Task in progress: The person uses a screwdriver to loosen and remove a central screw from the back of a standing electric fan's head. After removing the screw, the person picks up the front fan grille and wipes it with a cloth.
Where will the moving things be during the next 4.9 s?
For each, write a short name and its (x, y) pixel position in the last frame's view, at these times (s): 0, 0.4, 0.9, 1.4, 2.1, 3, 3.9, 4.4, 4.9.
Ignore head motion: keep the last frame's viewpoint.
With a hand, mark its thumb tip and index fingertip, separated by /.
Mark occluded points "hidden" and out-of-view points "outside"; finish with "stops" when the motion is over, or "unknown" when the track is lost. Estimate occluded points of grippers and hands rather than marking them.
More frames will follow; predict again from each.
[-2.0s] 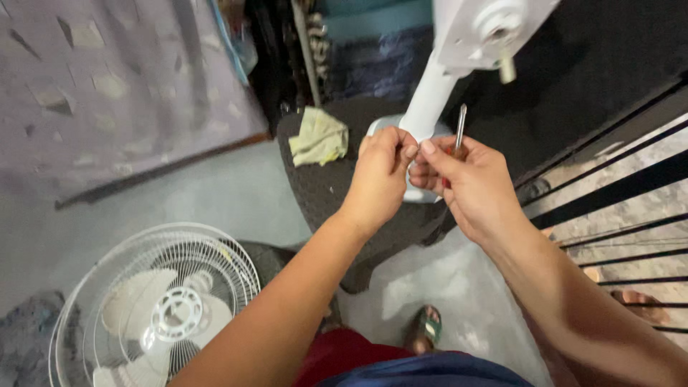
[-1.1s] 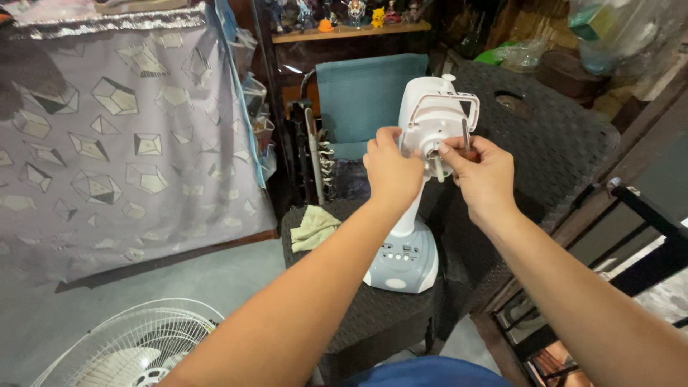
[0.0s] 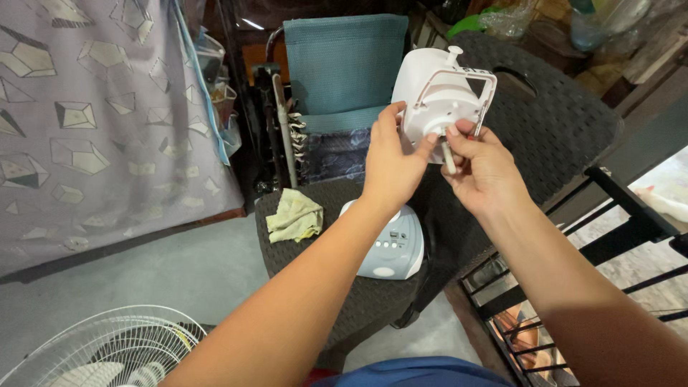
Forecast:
red-handled screwdriver: (473, 133) (471, 159) (486, 170) (474, 160) (467, 157) (467, 147) (468, 148) (474, 161) (461, 148)
left hand: (434, 138)/(400, 105) (442, 137)/(403, 104) (449, 133)/(406, 106) (447, 137)/(407, 110) (449, 141)/(410, 115) (438, 110)/(404, 97) (459, 105)/(443, 65) (437, 110)/(418, 119) (475, 146)/(456, 161)
right hand: (452, 132)/(460, 126) (459, 137)/(464, 133) (473, 161)/(473, 157) (477, 162)/(464, 159) (461, 160)/(459, 165) (462, 155)/(474, 161) (485, 135)/(476, 146) (505, 136)/(495, 146) (509, 129)/(505, 143)

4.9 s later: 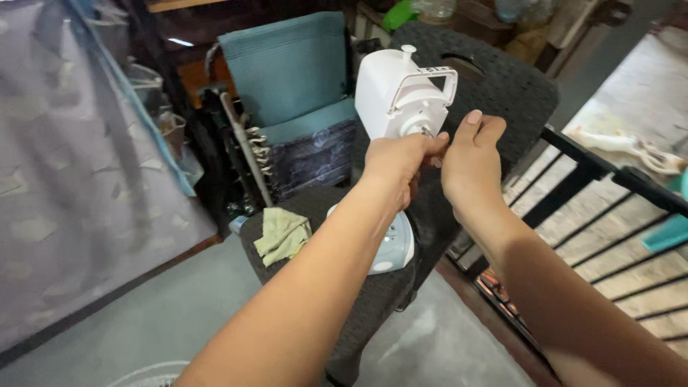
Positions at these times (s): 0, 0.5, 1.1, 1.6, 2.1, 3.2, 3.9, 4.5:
red-handled screwdriver: (434, 140) (458, 161) (453, 162) (450, 162) (452, 169) (441, 153) (442, 154) (447, 153)
left hand: (447, 136)/(432, 154) (448, 138)/(438, 148) (461, 142)/(446, 156) (460, 147)/(439, 153) (451, 148)/(436, 154) (423, 142)/(434, 150) (437, 150)/(446, 149) (425, 141)/(439, 146)
right hand: (477, 115)/(472, 127) (447, 158)/(470, 143) (466, 157)/(455, 195) (456, 166)/(471, 189) (468, 157)/(451, 200) (447, 164)/(462, 179) (455, 159)/(453, 162) (453, 163)/(469, 181)

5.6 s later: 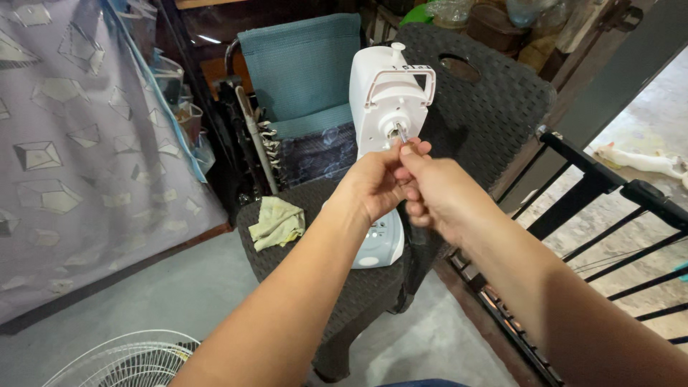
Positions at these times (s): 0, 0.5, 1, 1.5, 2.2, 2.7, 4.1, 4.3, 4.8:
red-handled screwdriver: (406, 143) (401, 142) (385, 182) (368, 273) (385, 261) (442, 186) (429, 131) (420, 130) (427, 137)
left hand: (395, 137)/(415, 143) (400, 152)/(400, 156) (365, 175)/(388, 194) (283, 280)/(276, 273) (321, 246)/(317, 246) (398, 201)/(400, 194) (364, 133)/(344, 122) (361, 130)/(342, 121) (360, 129)/(343, 119)
right hand: (408, 148)/(401, 177) (407, 139)/(401, 161) (398, 183)/(376, 205) (371, 278)/(367, 287) (390, 241)/(375, 265) (410, 198)/(427, 203) (401, 124)/(420, 139) (400, 124)/(413, 134) (399, 125)/(416, 140)

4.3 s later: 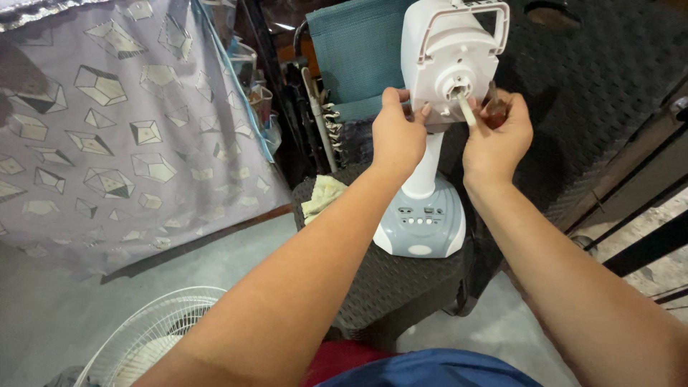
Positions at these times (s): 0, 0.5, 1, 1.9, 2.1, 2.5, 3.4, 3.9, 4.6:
red-handled screwdriver: (495, 105) (501, 113) (500, 110) (497, 109) (495, 112) (505, 115) (518, 99) (500, 122) (489, 125)
left hand: (427, 107)/(407, 97) (425, 104)/(408, 94) (452, 117)/(455, 128) (429, 132)/(425, 135) (420, 127)/(390, 118) (437, 128)/(413, 114) (468, 110)/(465, 123) (473, 113)/(469, 123) (469, 116)/(469, 122)
right hand: (471, 98)/(485, 110) (468, 100)/(487, 116) (465, 103)/(487, 115) (473, 104)/(491, 112) (470, 109)/(487, 114) (475, 112)/(497, 123) (483, 107)/(502, 109) (510, 122)/(518, 143) (496, 126)/(511, 146)

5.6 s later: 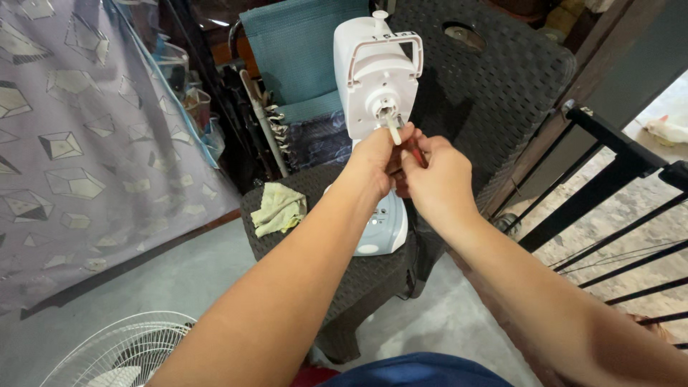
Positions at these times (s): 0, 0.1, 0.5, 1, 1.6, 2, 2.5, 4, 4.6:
red-handled screwdriver: (417, 155) (412, 146) (407, 149) (409, 133) (419, 140) (423, 145) (415, 137) stops
left hand: (409, 125)/(413, 133) (406, 127)/(414, 134) (406, 123)/(413, 129) (411, 120)/(415, 131) (418, 128)/(418, 138) (417, 124)/(425, 130) (361, 130)/(348, 131) (365, 68)/(358, 56) (364, 64)/(358, 53)
right hand: (405, 153)/(412, 148) (410, 145)/(404, 151) (422, 134)/(396, 150) (415, 138)/(402, 171) (415, 138)/(416, 172) (442, 133)/(416, 169) (413, 144)/(427, 156) (420, 127)/(424, 139) (418, 133)/(420, 148)

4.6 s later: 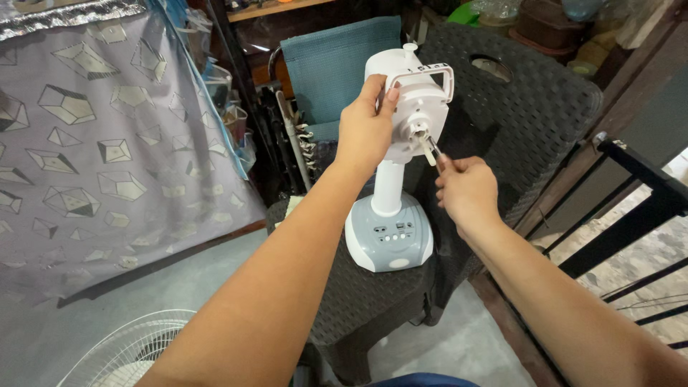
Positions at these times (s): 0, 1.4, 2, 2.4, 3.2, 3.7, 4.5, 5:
right hand: (442, 155)/(444, 170) (442, 156)/(435, 155) (448, 150)/(440, 162) (454, 160)/(443, 168) (444, 141)/(439, 166) (442, 150)/(450, 152) (673, 15)/(629, 48) (679, 13)/(644, 31)

